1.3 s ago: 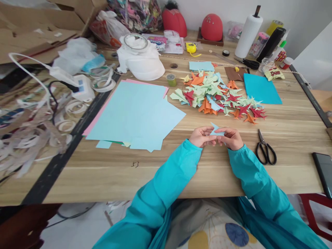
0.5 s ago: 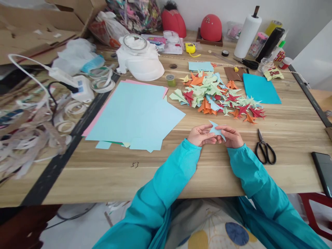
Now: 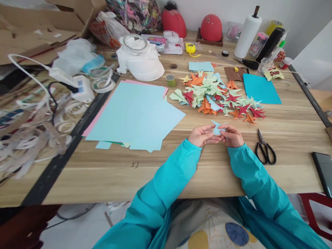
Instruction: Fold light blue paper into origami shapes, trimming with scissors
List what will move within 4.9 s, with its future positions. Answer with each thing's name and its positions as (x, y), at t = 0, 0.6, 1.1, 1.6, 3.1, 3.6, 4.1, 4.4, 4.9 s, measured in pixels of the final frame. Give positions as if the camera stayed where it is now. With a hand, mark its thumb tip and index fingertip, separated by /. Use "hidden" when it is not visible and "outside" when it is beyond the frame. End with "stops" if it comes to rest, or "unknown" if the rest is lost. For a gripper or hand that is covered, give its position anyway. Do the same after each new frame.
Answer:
left hand: (216, 134)/(217, 126) (216, 132)/(215, 125) (215, 132)/(210, 122) (216, 133)/(210, 123) (212, 130)/(207, 128) (212, 130)/(211, 129) (214, 134)/(214, 127) (215, 133)/(215, 128) (215, 134)/(215, 130)
right hand: (221, 132)/(220, 128) (222, 136)/(219, 132) (217, 135)/(218, 117) (215, 136)/(219, 118) (213, 139)/(210, 133) (212, 142)/(211, 132) (216, 137)/(214, 131) (216, 135)/(216, 132) (214, 136)/(217, 132)

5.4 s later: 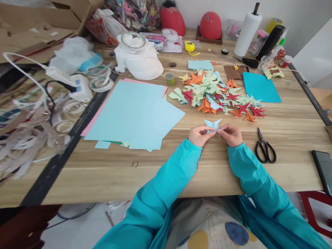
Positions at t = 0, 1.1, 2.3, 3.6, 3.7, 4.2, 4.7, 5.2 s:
right hand: (217, 130)/(219, 131) (216, 130)/(222, 133) (215, 131)/(221, 133) (218, 134)/(221, 125) (218, 134)/(220, 124) (217, 133)/(221, 126) (216, 134)/(220, 124) (218, 132)/(220, 127)

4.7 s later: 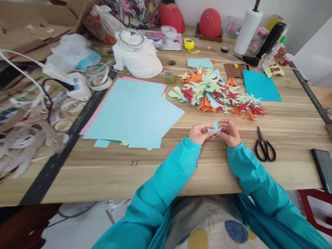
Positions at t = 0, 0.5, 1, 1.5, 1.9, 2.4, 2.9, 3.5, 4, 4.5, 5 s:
left hand: (218, 133)/(215, 129) (216, 131)/(215, 126) (216, 132)/(215, 127) (213, 128)/(212, 126) (215, 129)/(213, 126) stops
right hand: (216, 133)/(220, 123) (217, 130)/(220, 126) (218, 129)/(219, 128) (216, 132)/(217, 130) (216, 131)/(217, 129) (216, 131)/(215, 130) (215, 131)/(216, 130) (216, 130)/(219, 130) (217, 130)/(221, 128) stops

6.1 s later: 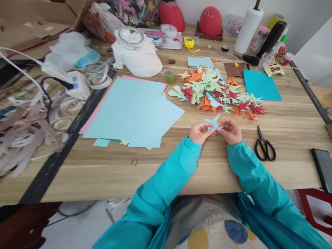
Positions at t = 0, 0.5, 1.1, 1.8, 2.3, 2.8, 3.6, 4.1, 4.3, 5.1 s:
right hand: (217, 130)/(221, 123) (221, 126)/(219, 124) (216, 130)/(218, 125) (216, 130)/(217, 123) (221, 128)/(217, 121) (218, 129)/(218, 124) (216, 131)/(219, 128) stops

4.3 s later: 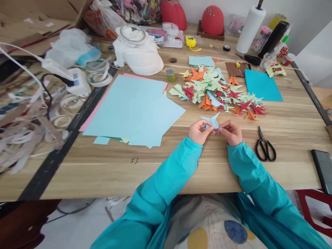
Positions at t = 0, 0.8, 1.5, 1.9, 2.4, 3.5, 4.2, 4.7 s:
light blue origami paper figure: (213, 121) (213, 123) (213, 127) (214, 128) (215, 130) (217, 130) (211, 123) (211, 125)
left hand: (217, 127)/(212, 126) (219, 129)/(212, 128) (217, 129)/(211, 123) (217, 130)/(212, 125) (218, 130)/(214, 126) (218, 137)/(217, 126) (216, 126)/(212, 122) (215, 126)/(211, 124)

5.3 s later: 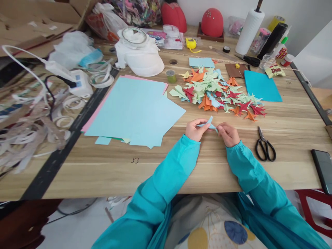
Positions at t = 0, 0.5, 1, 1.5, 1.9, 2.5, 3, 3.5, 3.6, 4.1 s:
light blue origami paper figure: (209, 124) (211, 126) (209, 127) (210, 128) (211, 128) (214, 130) (212, 130) (212, 133) (213, 133) (212, 136)
left hand: (213, 124)/(209, 122) (215, 127)/(211, 124) (216, 128)/(210, 126) (217, 129)/(211, 127) (216, 127)/(213, 126) (220, 136)/(215, 124) (218, 131)/(212, 127) (218, 129)/(215, 131) stops
right hand: (218, 128)/(218, 136) (216, 129)/(217, 133) (216, 130)/(215, 133) (215, 130)/(215, 138) (212, 133)/(215, 138) (220, 126)/(221, 128) (219, 129)/(220, 131) (218, 129)/(220, 132) (217, 129)/(219, 132) (215, 133)/(217, 135)

